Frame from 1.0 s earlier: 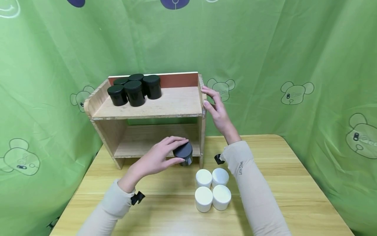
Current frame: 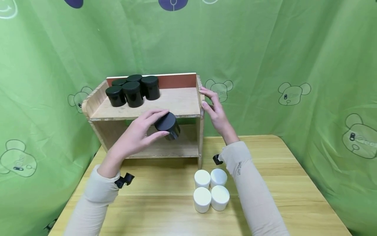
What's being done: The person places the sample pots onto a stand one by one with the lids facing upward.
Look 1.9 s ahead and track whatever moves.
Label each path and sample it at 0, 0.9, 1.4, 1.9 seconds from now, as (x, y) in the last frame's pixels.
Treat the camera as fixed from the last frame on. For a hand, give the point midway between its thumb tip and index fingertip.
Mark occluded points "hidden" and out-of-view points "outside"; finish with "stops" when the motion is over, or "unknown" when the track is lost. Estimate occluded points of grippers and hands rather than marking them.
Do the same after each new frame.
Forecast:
black sample pot: (168, 126) (158, 99) (155, 94) (153, 92)
left hand: (177, 122) (168, 94) (167, 88) (166, 86)

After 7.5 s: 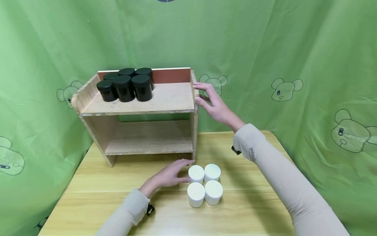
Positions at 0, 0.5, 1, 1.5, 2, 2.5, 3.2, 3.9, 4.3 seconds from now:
white sample pot: (196, 175) (196, 175) (196, 175) (196, 174) (192, 169) (188, 160) (182, 144) (176, 116) (172, 102)
left hand: (202, 169) (205, 171) (205, 172) (205, 171) (201, 164) (197, 157) (191, 141) (185, 112) (181, 97)

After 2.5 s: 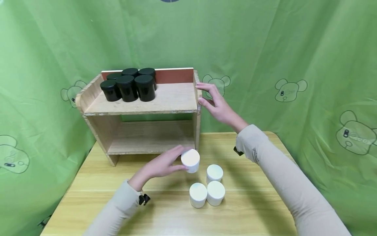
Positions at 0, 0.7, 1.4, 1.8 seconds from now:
white sample pot: (190, 161) (185, 144) (179, 117) (174, 102)
left hand: (200, 158) (193, 141) (188, 113) (184, 97)

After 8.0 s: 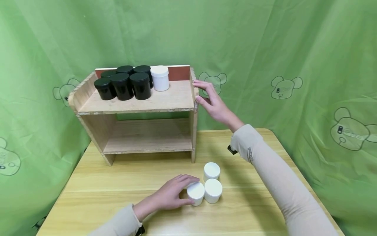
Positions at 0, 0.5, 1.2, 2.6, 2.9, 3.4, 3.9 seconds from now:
white sample pot: (196, 194) (195, 194) (195, 188) (182, 125) (178, 108) (164, 83) (161, 77)
left hand: (206, 190) (207, 189) (205, 184) (192, 120) (187, 103) (176, 78) (172, 72)

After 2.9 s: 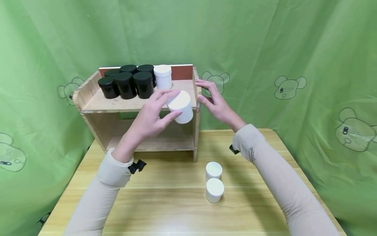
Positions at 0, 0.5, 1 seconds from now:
white sample pot: (180, 107) (167, 82) (164, 77)
left hand: (190, 102) (178, 77) (175, 71)

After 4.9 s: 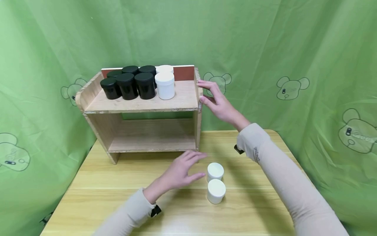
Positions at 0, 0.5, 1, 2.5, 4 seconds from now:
white sample pot: (216, 191) (216, 191) (217, 192) (211, 188) (189, 124)
left hand: (216, 164) (231, 188) (231, 191) (224, 185) (201, 121)

